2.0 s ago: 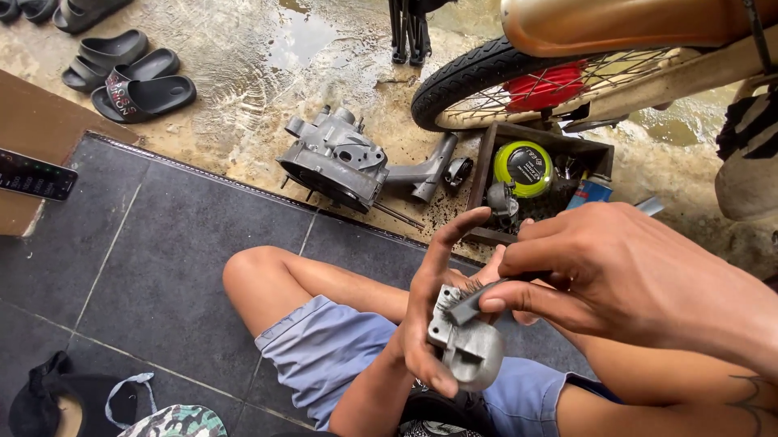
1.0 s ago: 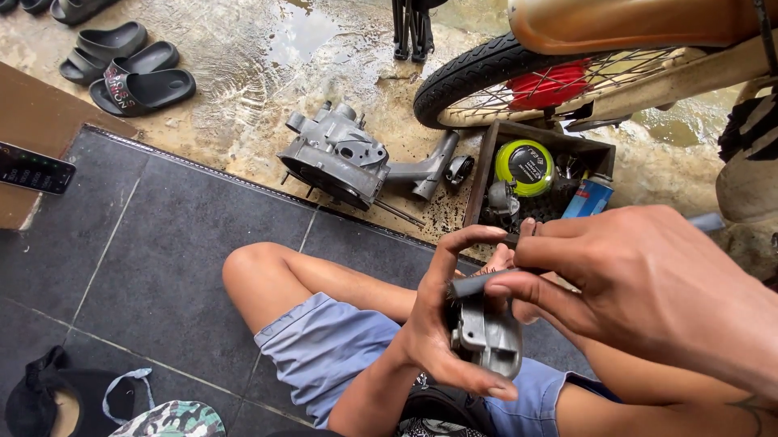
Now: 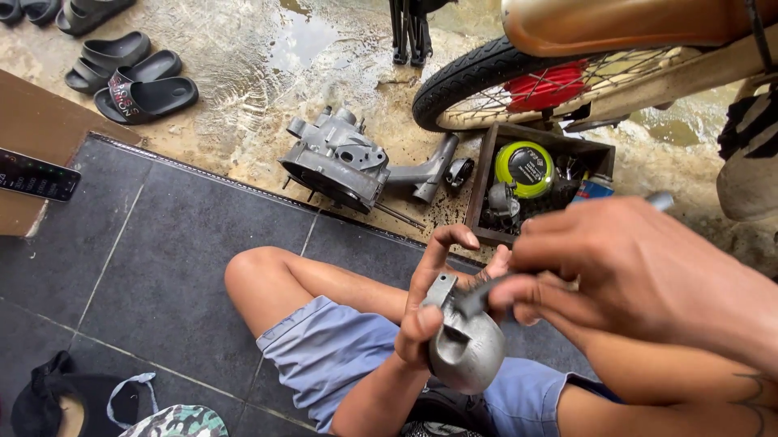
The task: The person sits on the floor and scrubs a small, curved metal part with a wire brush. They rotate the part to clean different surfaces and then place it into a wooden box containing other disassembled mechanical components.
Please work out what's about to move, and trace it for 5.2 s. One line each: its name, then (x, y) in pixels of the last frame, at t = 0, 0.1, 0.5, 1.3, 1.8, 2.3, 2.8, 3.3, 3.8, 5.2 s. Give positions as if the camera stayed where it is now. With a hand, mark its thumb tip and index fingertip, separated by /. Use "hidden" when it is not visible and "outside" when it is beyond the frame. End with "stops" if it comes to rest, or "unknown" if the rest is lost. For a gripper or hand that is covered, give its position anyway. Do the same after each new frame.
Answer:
curved grey metal cover: (464, 340) (463, 343) (442, 318) (426, 298) (449, 283) (443, 270) (456, 277) (451, 280) (458, 290) (437, 302)
grey wire brush: (550, 261) (549, 275) (536, 309) (532, 275) (577, 258) (589, 255) (561, 266) (561, 279) (555, 288) (536, 290)
left hand: (437, 317)/(470, 246) (438, 305)/(470, 256) (411, 262)/(451, 253) (384, 247)/(419, 244) (411, 232)/(436, 248) (403, 223)/(440, 246) (420, 229)/(437, 253) (399, 236)/(498, 237) (425, 246)/(437, 254) (408, 245)/(442, 251)
right hand: (499, 307)/(514, 298) (504, 320)/(523, 291) (494, 363)/(503, 333) (479, 323)/(490, 301) (495, 316)/(541, 287) (490, 313)/(525, 279) (484, 325)/(533, 297) (492, 329)/(502, 276) (484, 342)/(516, 305) (474, 350)/(502, 320)

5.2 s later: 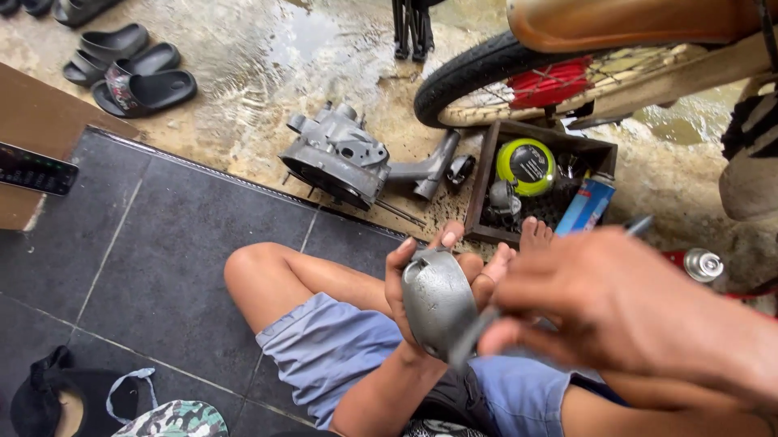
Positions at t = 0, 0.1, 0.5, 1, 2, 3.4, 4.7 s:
curved grey metal cover: (439, 302) (436, 300) (439, 305) (458, 317) (454, 320) (499, 354) (450, 298)
grey wire brush: (541, 291) (534, 308) (553, 290) (554, 288) (565, 266) (551, 290) (539, 272)
left hand: (411, 244)/(445, 250) (405, 243)/(441, 248) (409, 245)/(444, 252) (429, 253)/(464, 259) (420, 265)/(455, 260) (509, 370)/(512, 255) (414, 244)/(459, 224)
right hand: (478, 352)/(506, 322) (476, 362)/(500, 328) (493, 347)/(519, 319) (510, 329)/(493, 291) (514, 311)/(518, 284) (506, 330)/(499, 311) (498, 312)/(513, 295)

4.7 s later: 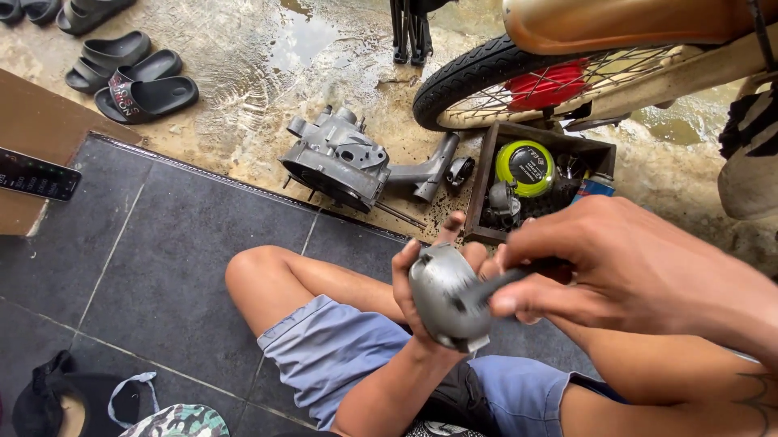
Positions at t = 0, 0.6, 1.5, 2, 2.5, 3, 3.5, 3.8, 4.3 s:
curved grey metal cover: (449, 297) (456, 243) (499, 175) (504, 138) (507, 118) (467, 174) (478, 162) (463, 168) (468, 180)
grey wire brush: (535, 269) (509, 224) hidden hidden hidden (521, 129) (557, 137) (527, 143) (527, 143)
left hand: (412, 244)/(457, 224) (402, 206)/(463, 194) (458, 101)/(580, 102) unknown
right hand: (495, 309)/(509, 293) (470, 281)/(482, 250) unknown

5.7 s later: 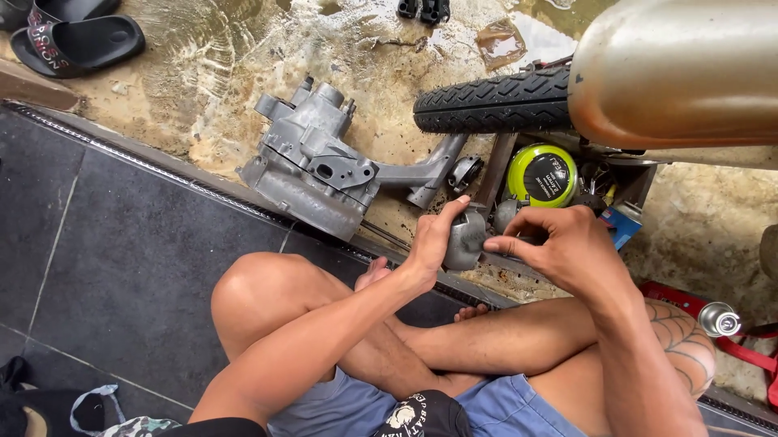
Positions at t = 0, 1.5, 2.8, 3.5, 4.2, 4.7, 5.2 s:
curved grey metal cover: (464, 239) (497, 259) (462, 243) (443, 242) (444, 239) (437, 230) (425, 244)
grey wire brush: (529, 234) (560, 264) (522, 226) (498, 233) (497, 236) hidden hidden
left hand: (472, 198)/(480, 237) (520, 213)/(516, 244) (473, 199)/(486, 227) (458, 201)/(462, 230) (452, 196)/(456, 224) (430, 195)/(448, 215) (423, 198)/(453, 223)
right hand: (487, 244)/(507, 243) (517, 266)/(529, 271) (494, 216)/(511, 249) (467, 219)/(489, 257) (467, 223)/(484, 249) (491, 333)/(510, 356) unknown

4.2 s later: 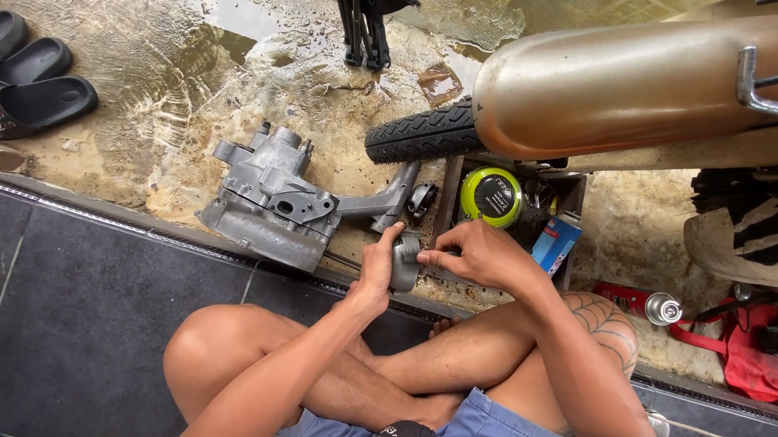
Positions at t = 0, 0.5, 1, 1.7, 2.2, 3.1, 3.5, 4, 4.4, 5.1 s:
curved grey metal cover: (405, 262) (396, 254) (384, 267) (396, 254) (396, 254) (409, 260) (408, 261) (398, 261) (401, 262) (402, 250)
grey wire brush: (450, 252) hidden hidden (428, 279) (441, 261) (464, 265) (449, 280) (449, 261) (452, 273) (451, 268)
left hand: (407, 221)/(415, 247) (386, 222)/(406, 239) (377, 224)/(408, 245) (387, 226)/(396, 252) (384, 224)/(396, 247) (400, 216)/(407, 236) (397, 223)/(401, 244) (381, 226)/(391, 241) (388, 219)/(394, 237) (389, 217)/(405, 230)
right hand: (422, 243)/(441, 266) (454, 345)/(476, 365) unknown

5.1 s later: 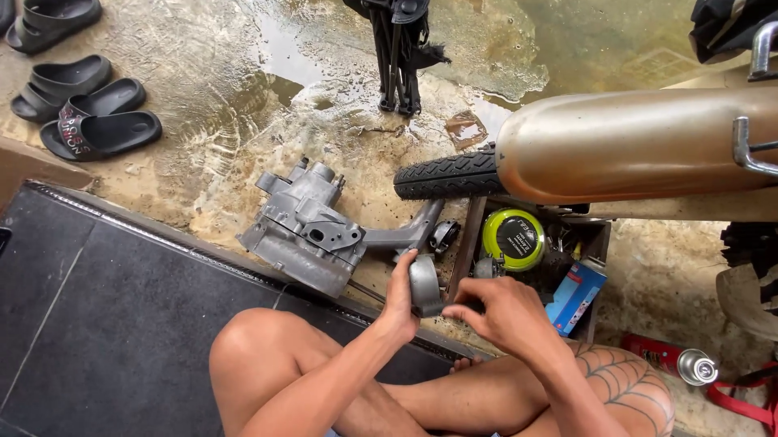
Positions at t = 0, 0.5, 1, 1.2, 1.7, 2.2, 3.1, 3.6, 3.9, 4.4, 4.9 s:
grey wire brush: (472, 305) (462, 305) (473, 300) (472, 302) (471, 291) (473, 297) (477, 298) (473, 299) (458, 314) (467, 302) (470, 301)
left hand: (413, 252)/(428, 265) (409, 245)/(427, 266) (415, 248)/(427, 262) (420, 249)/(430, 263) (414, 247)/(423, 262) (420, 244)/(427, 260) (430, 256)/(433, 271) (428, 255)/(436, 271) (427, 255)/(434, 271) (428, 254)/(439, 272) (420, 244)/(438, 261)
right hand: (446, 312)/(465, 308) (441, 303)/(452, 305) (444, 307)/(461, 305) (446, 308)/(464, 305) (443, 300)/(454, 302) (443, 302)/(451, 300) (446, 301)/(459, 297) (441, 300)/(457, 300) (439, 318)/(453, 311) (443, 305)/(460, 305) (443, 303)/(456, 301)

